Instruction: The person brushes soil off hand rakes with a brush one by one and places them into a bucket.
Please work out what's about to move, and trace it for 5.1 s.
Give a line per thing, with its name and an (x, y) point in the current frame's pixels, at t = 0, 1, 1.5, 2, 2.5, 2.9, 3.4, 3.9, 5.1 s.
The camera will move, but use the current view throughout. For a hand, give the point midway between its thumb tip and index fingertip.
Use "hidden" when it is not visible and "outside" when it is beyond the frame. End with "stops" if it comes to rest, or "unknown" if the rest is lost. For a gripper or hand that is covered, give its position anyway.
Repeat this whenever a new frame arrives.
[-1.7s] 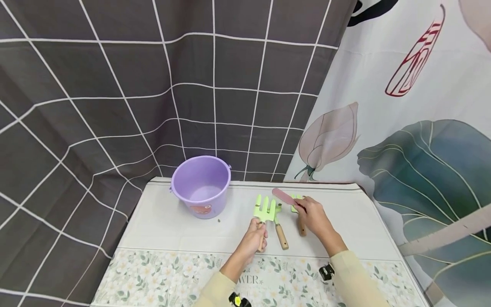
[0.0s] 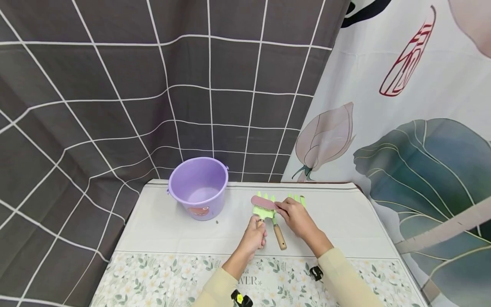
pink brush: (272, 206) (270, 210) (272, 203) (279, 197) (273, 205) (272, 212) (277, 200) (279, 200) (283, 200)
right hand: (279, 207) (277, 212) (280, 205) (285, 199) (281, 207) (278, 214) (284, 204) (287, 204) (290, 204)

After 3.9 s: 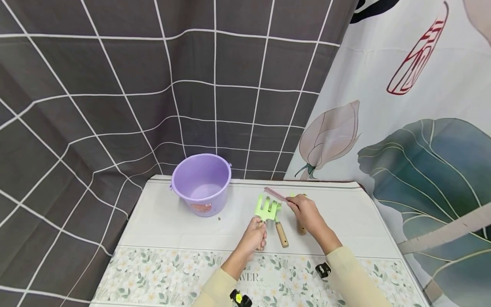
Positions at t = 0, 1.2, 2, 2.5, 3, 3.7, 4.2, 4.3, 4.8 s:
pink brush: (282, 198) (286, 199) (294, 220) (308, 226) (317, 231) stops
green hand fork with wooden handle: (264, 220) (263, 220) (259, 216) (252, 207) (234, 194) (203, 186) (198, 181) (197, 182) (201, 186)
left hand: (268, 224) (269, 225) (261, 223) (252, 214) (232, 198) (198, 188) (195, 185) (196, 184) (197, 177)
right hand: (290, 202) (293, 202) (303, 223) (317, 231) (327, 236) (328, 238) stops

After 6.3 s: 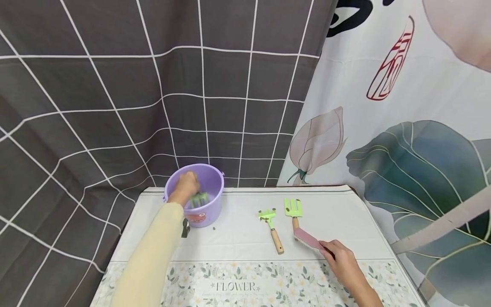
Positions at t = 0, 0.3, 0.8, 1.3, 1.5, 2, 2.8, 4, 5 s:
pink brush: (315, 243) (314, 243) (318, 239) (320, 235) (320, 235) (318, 237) (316, 237) (312, 241) (307, 241)
left hand: (197, 186) (197, 179) (203, 173) (214, 176) (220, 180) (237, 197) (263, 226) (280, 240) (274, 236)
right hand: (324, 248) (323, 248) (327, 244) (329, 239) (329, 239) (326, 240) (325, 242) (321, 246) (314, 245)

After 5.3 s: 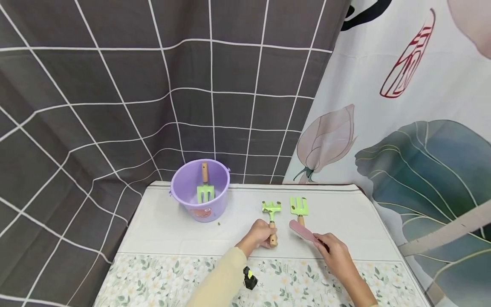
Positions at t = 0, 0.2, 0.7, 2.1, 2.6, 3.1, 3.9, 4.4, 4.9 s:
pink brush: (310, 235) (310, 232) (306, 222) (293, 211) (293, 211) (293, 210) (296, 209) (288, 217) (291, 207)
left hand: (278, 233) (276, 230) (275, 222) (277, 229) (278, 229) stops
right hand: (318, 240) (318, 236) (315, 226) (301, 213) (301, 213) (302, 212) (305, 211) (296, 218) (300, 210)

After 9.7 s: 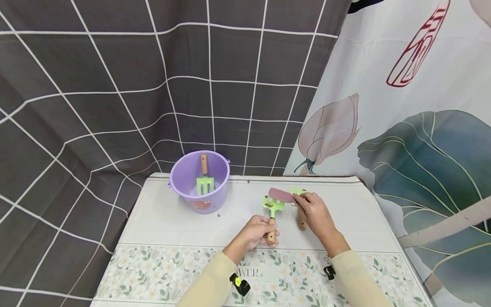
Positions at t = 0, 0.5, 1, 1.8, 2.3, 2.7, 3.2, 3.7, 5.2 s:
pink brush: (289, 198) (286, 206) (288, 200) (285, 201) (283, 206) (282, 205) (286, 199) (282, 208) (286, 205)
green hand rake with wooden handle: (272, 219) (273, 219) (272, 220) (273, 221) (272, 221) (273, 221) (270, 219) (263, 216) (264, 216)
left hand: (280, 226) (281, 227) (280, 228) (280, 229) (280, 230) (280, 230) (277, 228) (269, 224) (266, 223)
right hand: (297, 201) (296, 206) (296, 202) (292, 203) (292, 207) (291, 207) (294, 201) (290, 210) (296, 207)

